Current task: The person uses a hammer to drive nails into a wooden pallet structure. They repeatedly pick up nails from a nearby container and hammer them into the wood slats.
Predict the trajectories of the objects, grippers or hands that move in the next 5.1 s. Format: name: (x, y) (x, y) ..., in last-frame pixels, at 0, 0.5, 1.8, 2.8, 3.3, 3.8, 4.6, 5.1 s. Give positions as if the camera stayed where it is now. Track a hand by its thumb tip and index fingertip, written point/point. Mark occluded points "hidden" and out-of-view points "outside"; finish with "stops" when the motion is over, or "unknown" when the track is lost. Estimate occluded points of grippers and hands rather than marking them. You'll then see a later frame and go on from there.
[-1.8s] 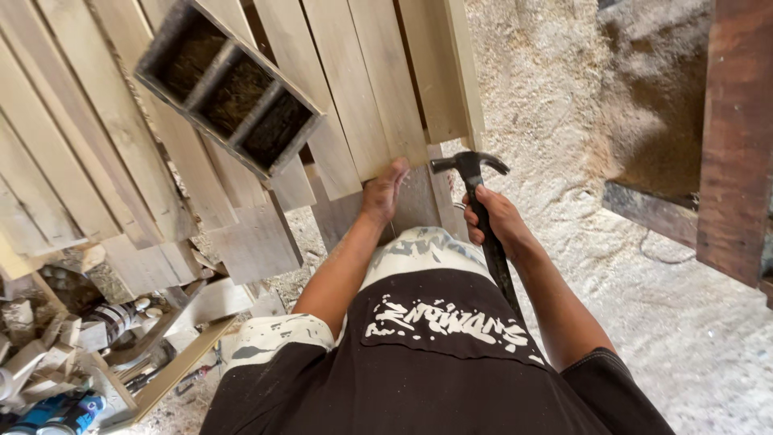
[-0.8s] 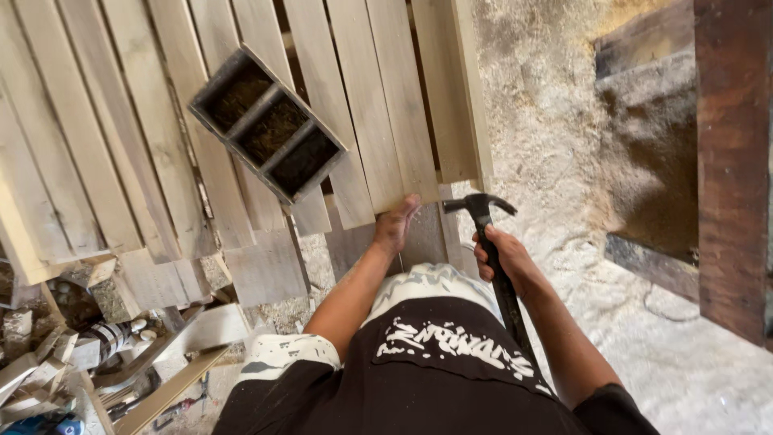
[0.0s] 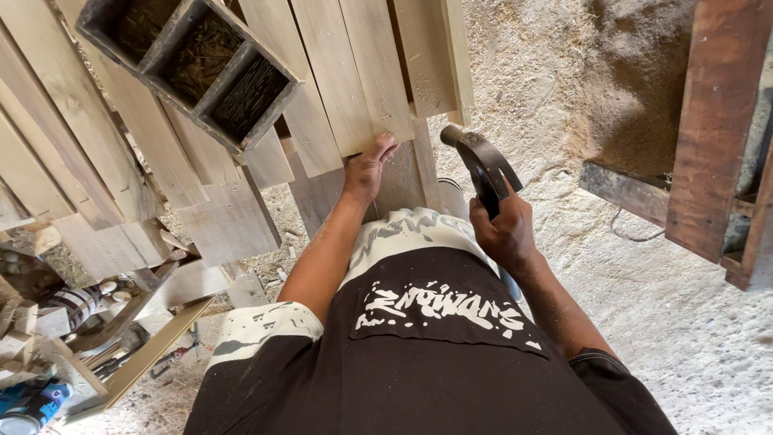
black claw hammer: (488, 181) (448, 147) (427, 121) (462, 202) (446, 212) (439, 215) (436, 183) (445, 193)
three-compartment wooden nail box: (193, 60) (193, 60) (193, 60) (193, 60) (193, 60) (193, 60) (193, 60) (232, 35)
left hand: (385, 138)/(387, 131) (389, 134)/(390, 128) (383, 130)/(389, 122) (177, 89)/(186, 102) outside (216, 1)/(221, 7) (246, 137)/(259, 162) (205, 54)/(230, 90)
right hand: (476, 198)/(480, 190) (443, 173)/(453, 138) (429, 152)/(440, 131) (462, 224)/(474, 218) (444, 229)/(458, 224) (437, 235)/(451, 227) (440, 205)/(451, 196) (451, 214)/(459, 201)

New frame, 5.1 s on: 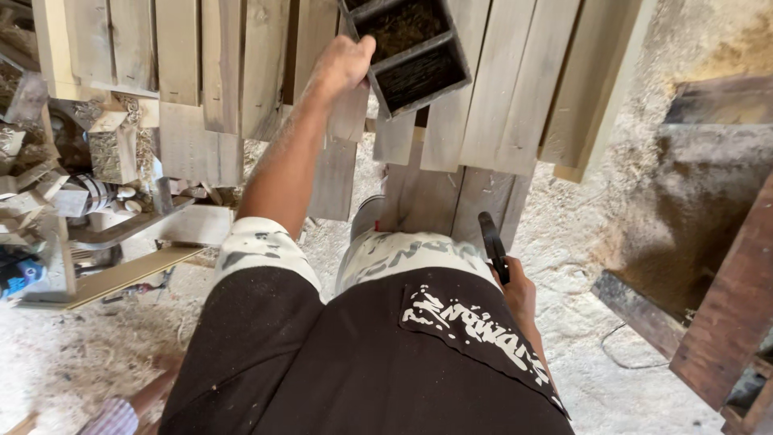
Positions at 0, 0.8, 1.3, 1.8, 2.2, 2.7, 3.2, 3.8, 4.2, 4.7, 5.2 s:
black claw hammer: (494, 248) (488, 249) (487, 249) (487, 253) (487, 250) (487, 244) (489, 242) (493, 240) (492, 239) (492, 240) (508, 200)
three-compartment wooden nail box: (405, 36) hidden hidden outside stops
pale wooden slat: (496, 85) (496, 85) (496, 85) (508, 56) (498, 90) (484, 98) stops
left hand: (367, 38)/(363, 75) (316, 21)/(340, 58) (448, 161)/(450, 161) (452, 166)/(451, 164) (451, 169)/(448, 167) (453, 192)/(456, 191) (461, 146)/(462, 149) (467, 135)/(473, 133) stops
right hand: (492, 268)/(503, 261) (485, 269)/(499, 261) (484, 271)/(494, 266) (484, 272)/(491, 265) (485, 271)/(495, 265) (486, 263)/(495, 260) (485, 262)/(495, 260) (486, 258)/(498, 262) (487, 258)/(495, 260) (488, 259)/(496, 261) (495, 223)/(502, 215)

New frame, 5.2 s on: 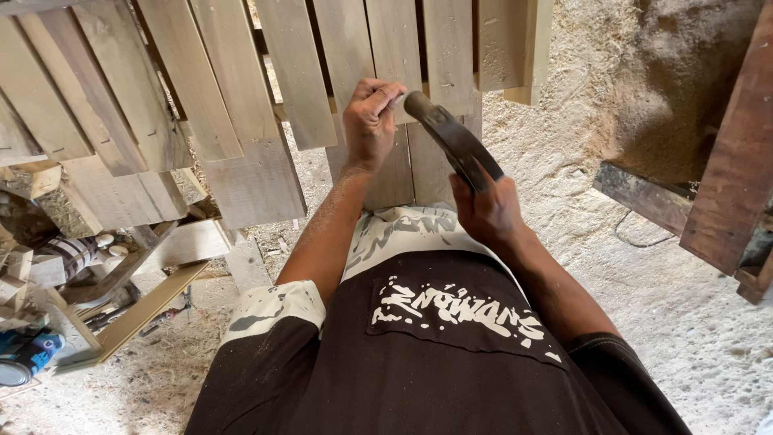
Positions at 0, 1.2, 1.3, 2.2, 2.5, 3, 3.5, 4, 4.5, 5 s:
black claw hammer: (461, 150) (535, 180) (532, 181) (536, 176) (540, 167) (520, 155) (503, 140) (542, 141) (533, 136) (538, 134)
left hand: (398, 92)/(404, 88) (398, 133)/(401, 129) (395, 130)/(394, 127) (395, 141)/(379, 123) (398, 139)/(383, 121) (397, 128)/(381, 110) stops
right hand: (456, 180)/(460, 167) (521, 202)/(520, 192) (519, 202)/(522, 193) (524, 196)/(526, 185) (527, 189)/(530, 178) (510, 173)/(505, 164) (490, 166)/(490, 152) (522, 166)/(519, 166) (515, 163)/(515, 157) (518, 161)/(520, 159)

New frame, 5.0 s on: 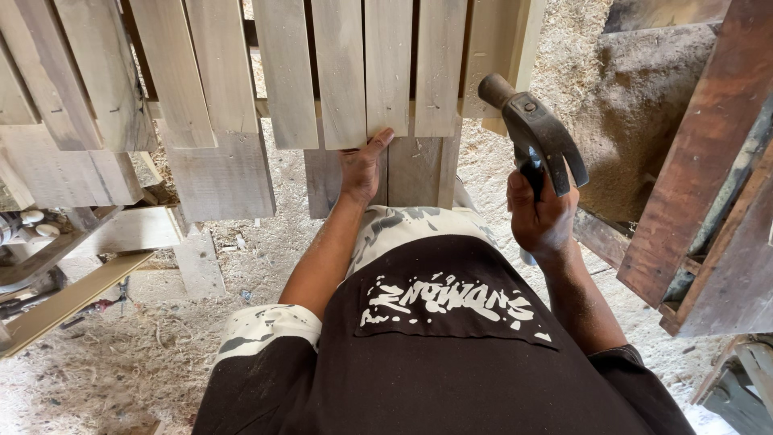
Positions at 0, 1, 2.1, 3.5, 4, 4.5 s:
black claw hammer: (536, 147) (425, 125) (470, 126) (470, 224) (467, 220) (461, 219)
left hand: (390, 136)/(369, 113) (387, 134)/(385, 124) (379, 129)/(370, 115) unknown
right hand: (517, 170)/(516, 170) (431, 151)/(436, 134) (459, 156)/(463, 141) (449, 240)/(454, 240) (445, 235)/(450, 236) (441, 234)/(446, 236)

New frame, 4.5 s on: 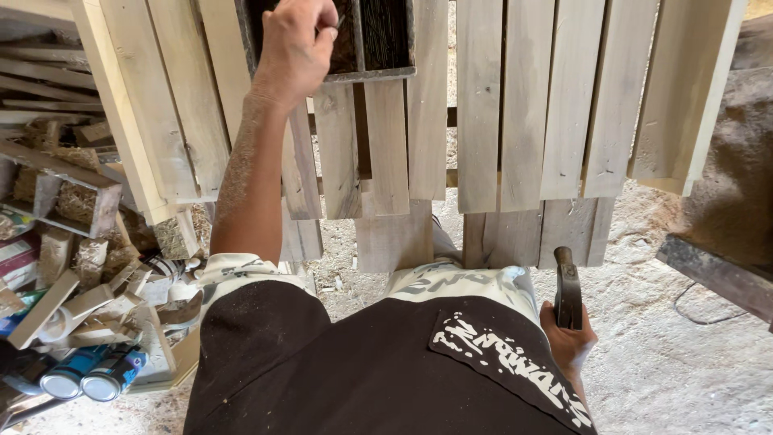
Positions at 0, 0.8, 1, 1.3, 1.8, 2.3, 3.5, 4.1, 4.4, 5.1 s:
black claw hammer: (568, 292) (565, 299) (556, 297) (567, 286) (595, 288) (589, 292) (580, 271) (533, 215) (540, 225) (597, 250)
small metal nail: (339, 22) (326, 95) (323, 110) (318, 137) (466, 191) (479, 186) (489, 187) (489, 190) (488, 188) (489, 196)
left hand: (327, 30)/(330, 26) (303, 5)/(299, 24) (269, 3)/(272, 19) (310, 127)/(312, 123) (463, 187)/(465, 182) (474, 175)/(482, 174) (490, 180)/(493, 177) (489, 184)/(493, 178) (489, 184)/(491, 179) (470, 242)/(468, 236)
right hand: (546, 305)/(552, 308) (545, 313)/(554, 316) (541, 311)/(552, 317) (556, 298)/(568, 303) (580, 306)/(588, 307) (572, 307)/(580, 307) (570, 290)/(574, 292) (530, 240)/(541, 223) (532, 250)/(542, 228) (585, 271)/(579, 263)

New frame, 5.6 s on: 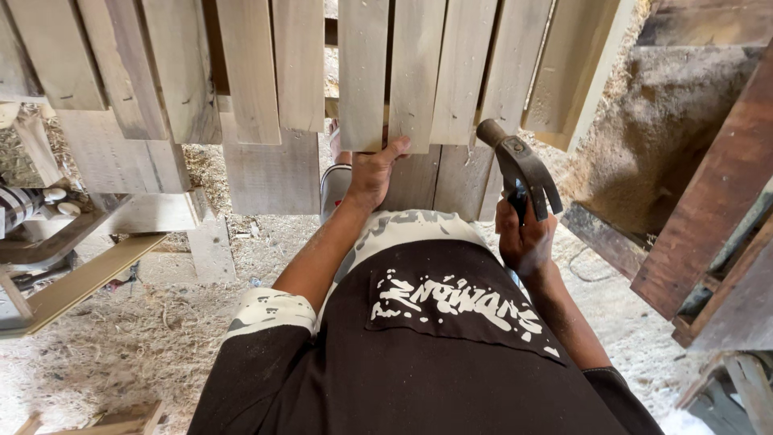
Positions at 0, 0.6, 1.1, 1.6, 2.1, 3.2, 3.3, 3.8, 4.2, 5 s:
black claw hammer: (522, 179) (541, 184) (549, 187) (551, 190) (554, 186) (543, 192) (542, 195) (525, 191) (518, 175) (521, 162)
pale wooden slat: (414, 76) (412, 75) (412, 75) (410, 77) (412, 77) (406, 74) (409, 64) (414, 16) (410, 51) (408, 69)
right hand: (513, 201)/(503, 193) (523, 202)/(516, 201) (529, 206)/(522, 203) (532, 208)/(525, 205) (532, 205)/(525, 203) (527, 211)/(522, 206) (529, 215)/(522, 207) (511, 209)/(512, 201) (512, 205)/(514, 190) (505, 190)/(512, 181)

